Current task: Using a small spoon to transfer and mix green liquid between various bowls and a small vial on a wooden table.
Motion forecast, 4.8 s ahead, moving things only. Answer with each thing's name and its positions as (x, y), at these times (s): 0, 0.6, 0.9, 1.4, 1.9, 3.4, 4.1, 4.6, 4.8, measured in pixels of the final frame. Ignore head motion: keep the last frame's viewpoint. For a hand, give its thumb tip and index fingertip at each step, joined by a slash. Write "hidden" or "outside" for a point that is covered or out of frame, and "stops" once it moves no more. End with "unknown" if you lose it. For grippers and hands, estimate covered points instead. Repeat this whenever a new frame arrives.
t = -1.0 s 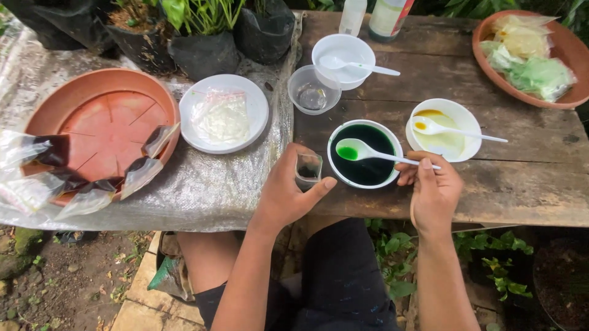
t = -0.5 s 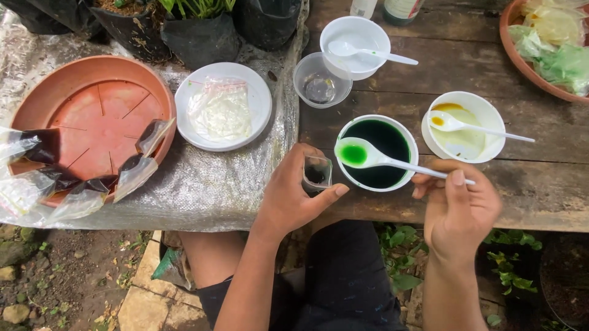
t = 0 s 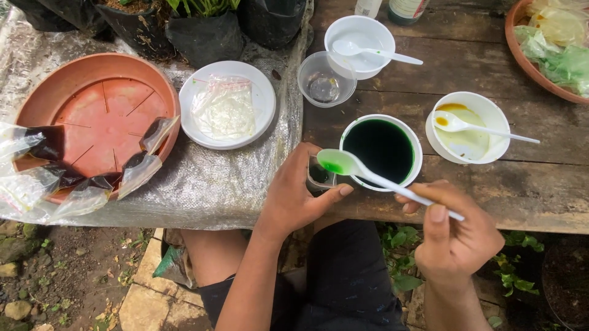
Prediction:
green-stained white plastic spoon: (385, 183) (419, 159) (413, 165) (417, 162) (420, 163) (406, 170) (414, 175) (398, 198) (395, 203)
small clear plastic pouch of green liquid: (320, 177) (305, 182) (268, 215) (204, 249) (312, 172) (327, 183) (329, 184) (333, 184) (334, 186)
left hand: (348, 185)/(325, 163) (330, 187)/(315, 168) (260, 217)/(276, 177) (129, 322)/(237, 211) (342, 185)/(321, 159) (358, 195)/(329, 169) (357, 196)/(328, 174) (362, 196)/(335, 171) (362, 196)/(335, 171)
right hand: (433, 204)/(417, 188) (468, 174)/(450, 163) (453, 167)/(437, 158) (459, 163)/(438, 157) (441, 166)/(435, 164) (433, 175)/(420, 172) (449, 183)/(434, 179) (430, 212)/(410, 208) (430, 217)/(407, 213)

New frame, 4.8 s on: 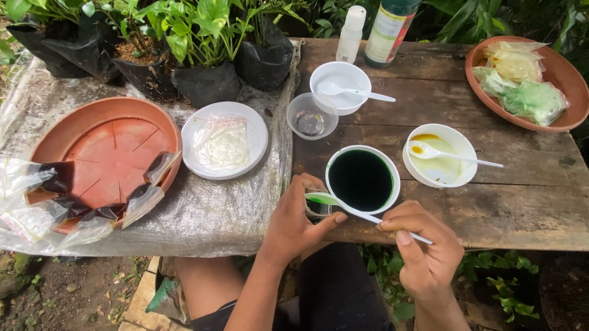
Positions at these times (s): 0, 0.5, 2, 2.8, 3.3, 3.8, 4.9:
green-stained white plastic spoon: (363, 215) (387, 180) (372, 175) stops
small clear plastic pouch of green liquid: (318, 206) (315, 204) (314, 198) (310, 194) (311, 193) (310, 195) (310, 199)
left hand: (344, 214)/(320, 192) (342, 215)/(313, 197) (337, 207)/(318, 190) (337, 207)/(310, 190) (339, 206)/(311, 189) (337, 207)/(308, 191) (336, 208)/(314, 191)
right hand: (399, 229)/(381, 227) (422, 181)/(409, 182) outside outside unknown

